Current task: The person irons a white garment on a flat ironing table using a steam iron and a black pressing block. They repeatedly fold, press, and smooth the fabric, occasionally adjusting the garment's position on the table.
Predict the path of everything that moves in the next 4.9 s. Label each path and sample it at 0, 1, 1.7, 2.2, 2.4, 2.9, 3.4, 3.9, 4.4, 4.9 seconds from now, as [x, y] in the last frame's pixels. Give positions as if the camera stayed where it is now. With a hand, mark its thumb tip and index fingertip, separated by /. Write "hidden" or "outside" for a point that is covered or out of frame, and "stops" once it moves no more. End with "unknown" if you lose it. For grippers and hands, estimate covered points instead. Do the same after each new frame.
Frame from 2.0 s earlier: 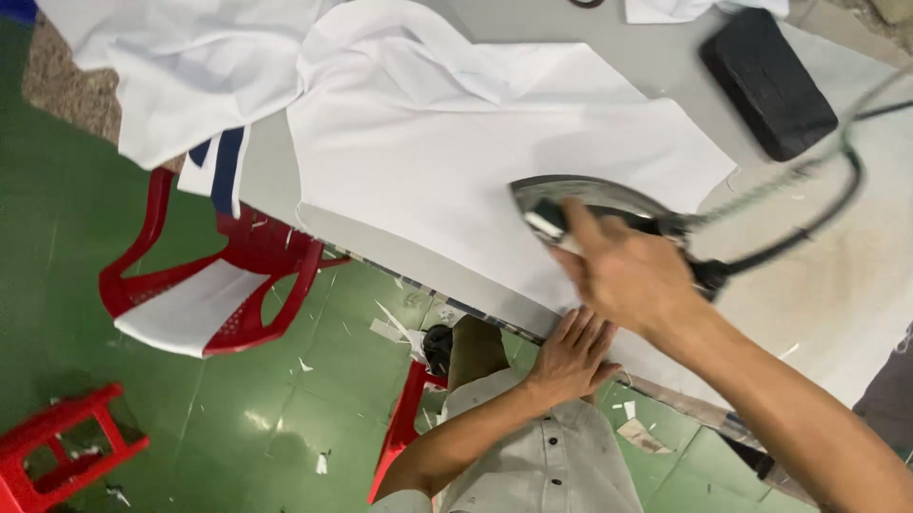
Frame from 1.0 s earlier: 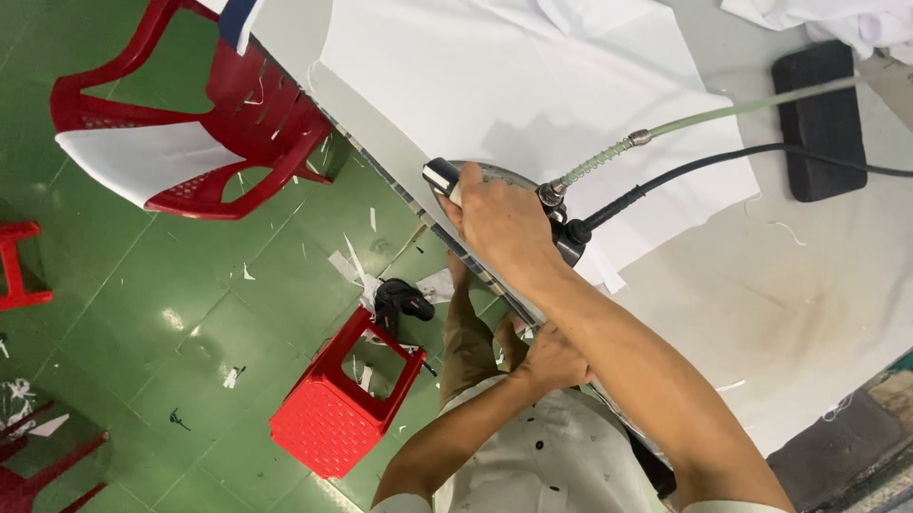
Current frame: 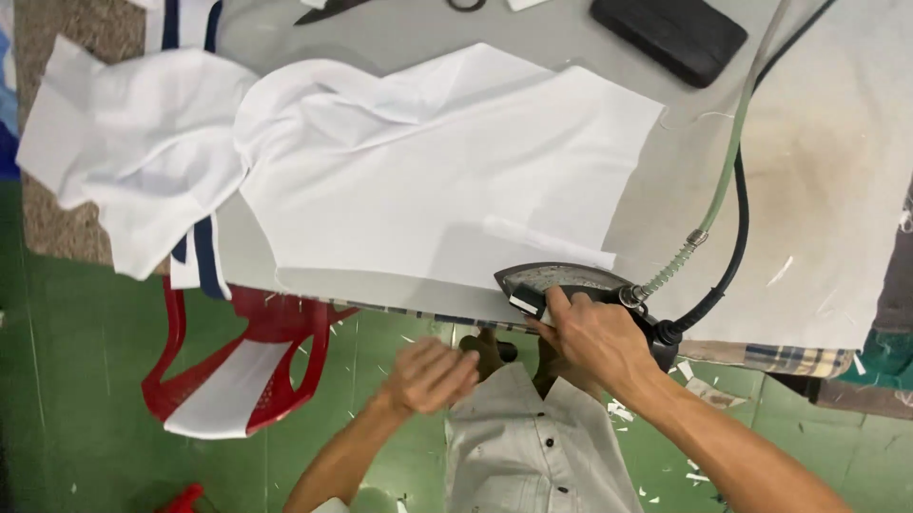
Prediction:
steam iron: [582, 299] [604, 303] [611, 319] [780, 211] [770, 194] [790, 208] stops
black pressing block: [668, 31] [671, 49] [449, 272] [572, 291] [535, 294] [190, 199] [184, 210] stops
white sleeve with placket: [449, 171] [449, 171] [449, 171] [449, 171] [449, 171] [449, 171] [438, 179] [440, 189] [445, 194] [448, 166]
left hand: [479, 364]/[480, 355] [644, 96]/[695, 26] [446, 293]/[467, 264] [564, 315]/[588, 284] [523, 316]/[545, 285] [220, 223]/[178, 205] [292, 238]/[267, 237] [282, 271]/[280, 279] [260, 229]/[267, 222] [338, 207]/[326, 176]
right hand: [531, 323]/[565, 311] [528, 329]/[559, 310] [556, 338]/[580, 315] [779, 171]/[821, 183] [779, 206]/[837, 174] [595, 283]/[601, 264] [560, 303]/[556, 295] [575, 330]/[569, 320] [601, 289]/[601, 280] [572, 254]/[572, 232]

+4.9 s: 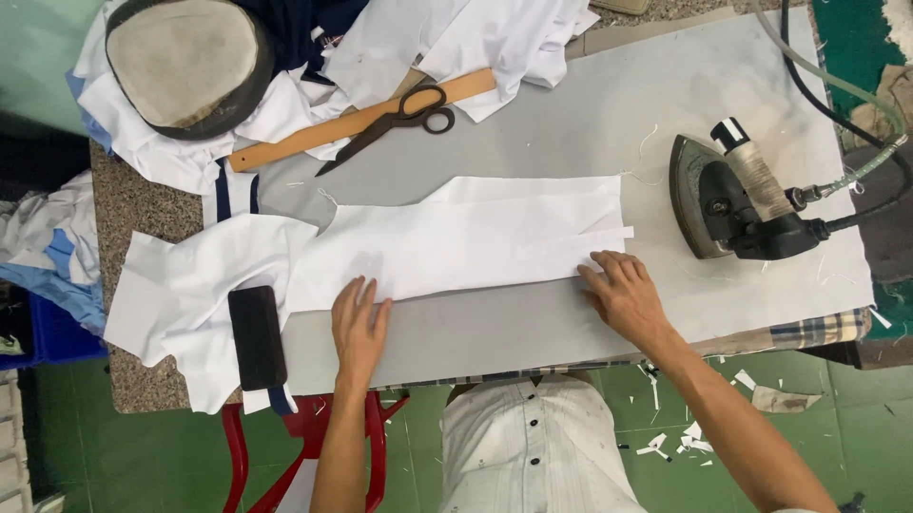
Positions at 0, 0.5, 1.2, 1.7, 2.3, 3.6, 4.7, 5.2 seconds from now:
white sleeve with placket: [464, 242] [514, 257] [477, 163] [489, 278] [491, 276] [485, 265] [484, 265] [472, 273]
left hand: [385, 299]/[371, 277] [368, 300]/[373, 293] [256, 252]/[272, 243] [366, 357]/[368, 329] [401, 265]/[401, 243] [371, 325]/[358, 310] [335, 324]/[323, 332] [317, 340]/[310, 349]
right hand: [590, 284]/[582, 266] [699, 252]/[711, 250] [677, 202]/[673, 203] [709, 258]/[709, 239] [582, 247]/[570, 221] [633, 289]/[653, 264] [606, 320]/[610, 308] [602, 321]/[619, 305]

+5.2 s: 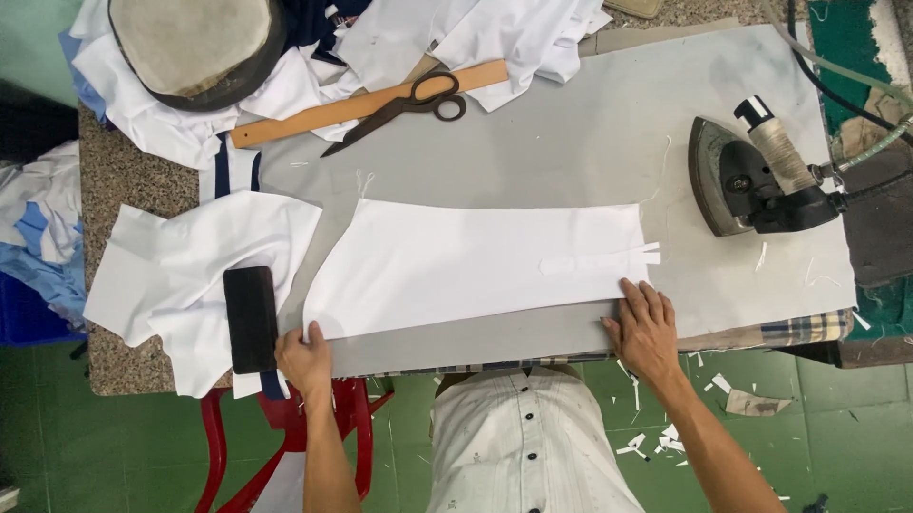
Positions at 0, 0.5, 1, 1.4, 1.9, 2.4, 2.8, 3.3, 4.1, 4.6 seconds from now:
steam iron: [752, 177] [752, 177] [752, 177] [752, 177] [752, 177] [752, 177] [752, 177] [752, 177] [743, 181] [714, 184]
white sleeve with placket: [478, 264] [463, 278] [465, 275] [478, 263] [479, 247] [444, 262] stops
left hand: [314, 326]/[307, 335] [408, 297]/[393, 290] [338, 263]/[317, 259] [361, 219]/[345, 218] [365, 300]/[354, 291] [354, 318]/[335, 303] [343, 337]/[324, 322] [268, 332]/[248, 310] [487, 282]/[461, 246] [360, 282]/[316, 273]
right hand: [603, 316]/[619, 302] [549, 286]/[551, 264] [594, 222]/[596, 197] [601, 239]/[613, 230] [603, 316]/[615, 309] [565, 314]/[587, 294] [564, 316]/[591, 295] [559, 327]/[570, 311] [789, 202]/[805, 178] [696, 145]/[727, 143]

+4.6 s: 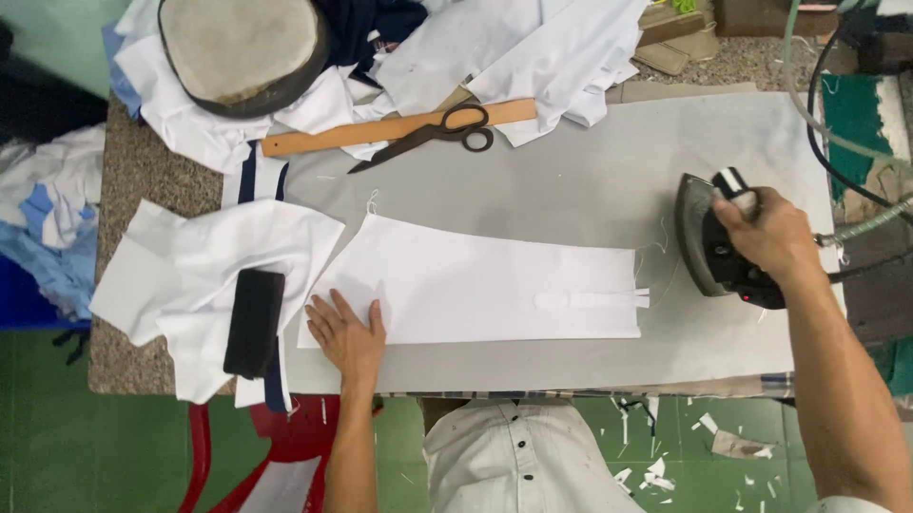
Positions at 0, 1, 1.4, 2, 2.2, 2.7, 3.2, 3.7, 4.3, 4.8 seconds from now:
steam iron: [728, 242] [452, 275] [464, 270] [390, 241] [381, 234] [486, 250] [568, 253] [631, 249] [756, 222] [770, 228]
left hand: [377, 305]/[334, 292] [385, 295]/[363, 259] [382, 294]/[356, 261] [354, 310]/[318, 289] [352, 311]/[317, 289] [363, 311]/[326, 294] [497, 313]/[455, 304] [492, 318]/[455, 308] [500, 330]/[471, 309] [401, 257]/[391, 230]
right hand: [715, 206]/[742, 205] [401, 245]/[428, 245] [413, 255]/[439, 246] [333, 235]/[359, 221] [328, 226]/[355, 212] [443, 258]/[462, 238] [536, 268]/[546, 247] [604, 259]/[611, 238] [771, 196]/[805, 178] [630, 264]/[634, 237]

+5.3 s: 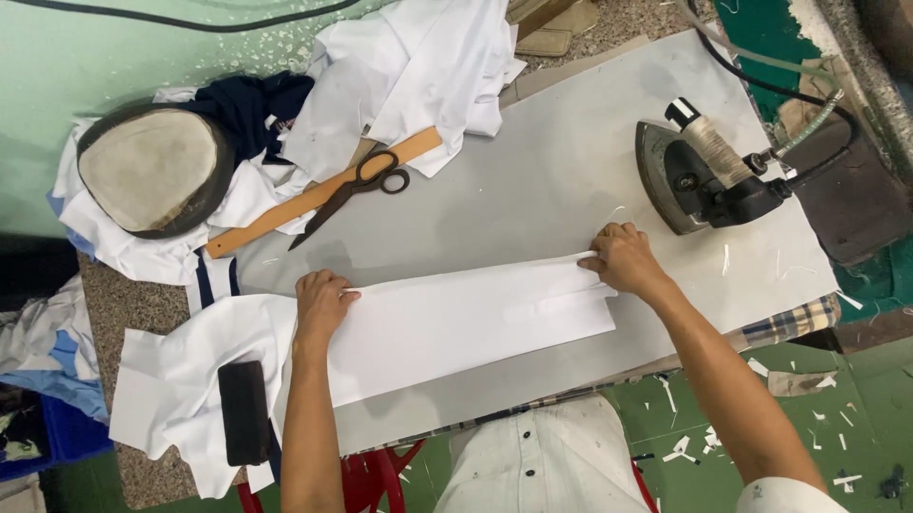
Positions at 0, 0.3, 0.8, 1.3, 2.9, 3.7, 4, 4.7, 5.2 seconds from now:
white sleeve with placket: [464, 321] [478, 300] [469, 300] stops
left hand: [359, 292]/[349, 289] [383, 273]/[371, 257] [451, 309]/[429, 281] [456, 308]/[434, 279] [456, 267]/[433, 240] [508, 216]/[497, 207] [489, 242]/[473, 227] [362, 343]/[343, 317] [358, 345]/[339, 320]
right hand: [584, 262]/[594, 252] [604, 238]/[611, 214] [548, 302]/[551, 276] [500, 314]/[496, 283] [793, 119]/[792, 124] unknown

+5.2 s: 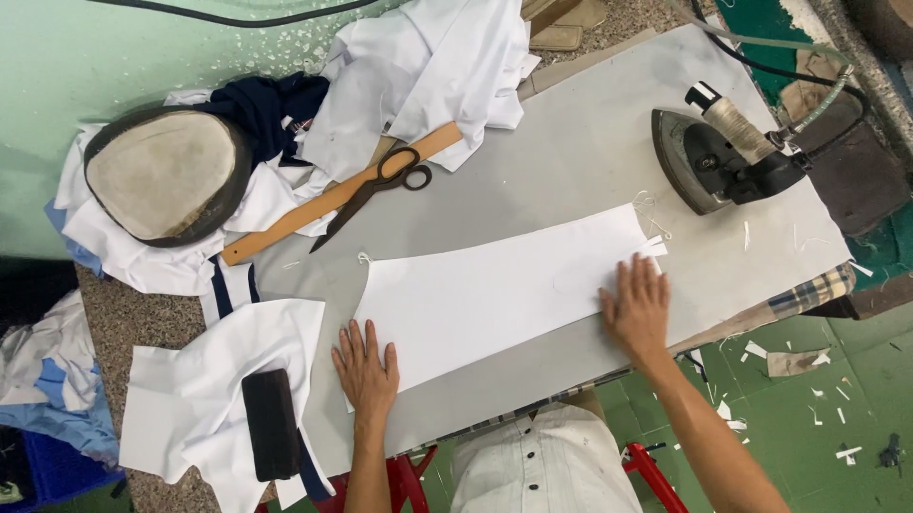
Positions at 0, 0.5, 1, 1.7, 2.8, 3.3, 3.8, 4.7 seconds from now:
steam iron: [719, 157] [719, 157] [719, 157] [719, 157] [719, 157] [719, 157] [714, 153] [388, 269]
left hand: [390, 346]/[369, 323] [435, 327]/[419, 315] [409, 333]/[395, 335] [451, 308]/[434, 305] [561, 177]/[563, 184] [529, 243]/[528, 243] [479, 314]/[470, 309] [310, 387]/[283, 393]
right hand: [602, 288]/[619, 260] [581, 277]/[582, 260] [578, 264]/[582, 248] [587, 263]/[586, 247] outside outside [694, 138]/[704, 117] [418, 292]/[369, 262]

